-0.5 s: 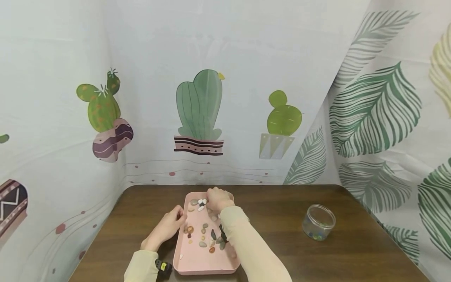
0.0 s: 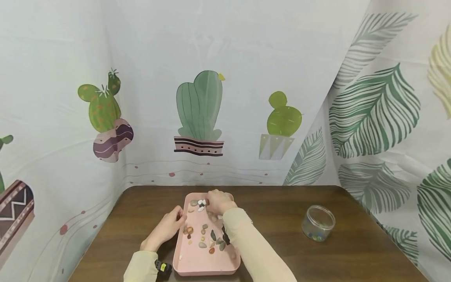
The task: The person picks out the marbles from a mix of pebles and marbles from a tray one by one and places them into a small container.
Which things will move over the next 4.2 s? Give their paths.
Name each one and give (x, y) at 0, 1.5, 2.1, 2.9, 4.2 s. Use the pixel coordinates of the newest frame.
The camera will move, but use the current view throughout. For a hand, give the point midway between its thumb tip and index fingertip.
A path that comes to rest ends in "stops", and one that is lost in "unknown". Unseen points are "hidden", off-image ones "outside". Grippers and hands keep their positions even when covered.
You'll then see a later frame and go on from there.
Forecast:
green glass marble: hidden (251, 203) (284, 202) (316, 207) hidden
right hand: (210, 208) (252, 204) (286, 204) (318, 208) (319, 217)

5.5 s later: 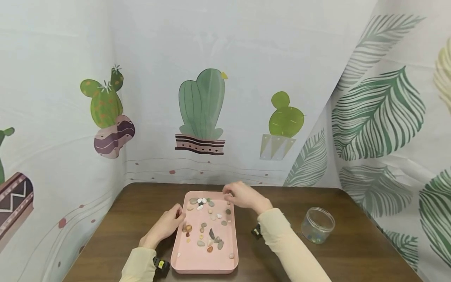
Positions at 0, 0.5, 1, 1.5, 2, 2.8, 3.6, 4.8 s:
green glass marble: (208, 200) (208, 200) hidden hidden hidden (226, 202) (274, 204) hidden
right hand: (225, 197) (213, 201) (212, 201) (210, 204) (211, 201) (230, 206) (276, 208) (319, 217)

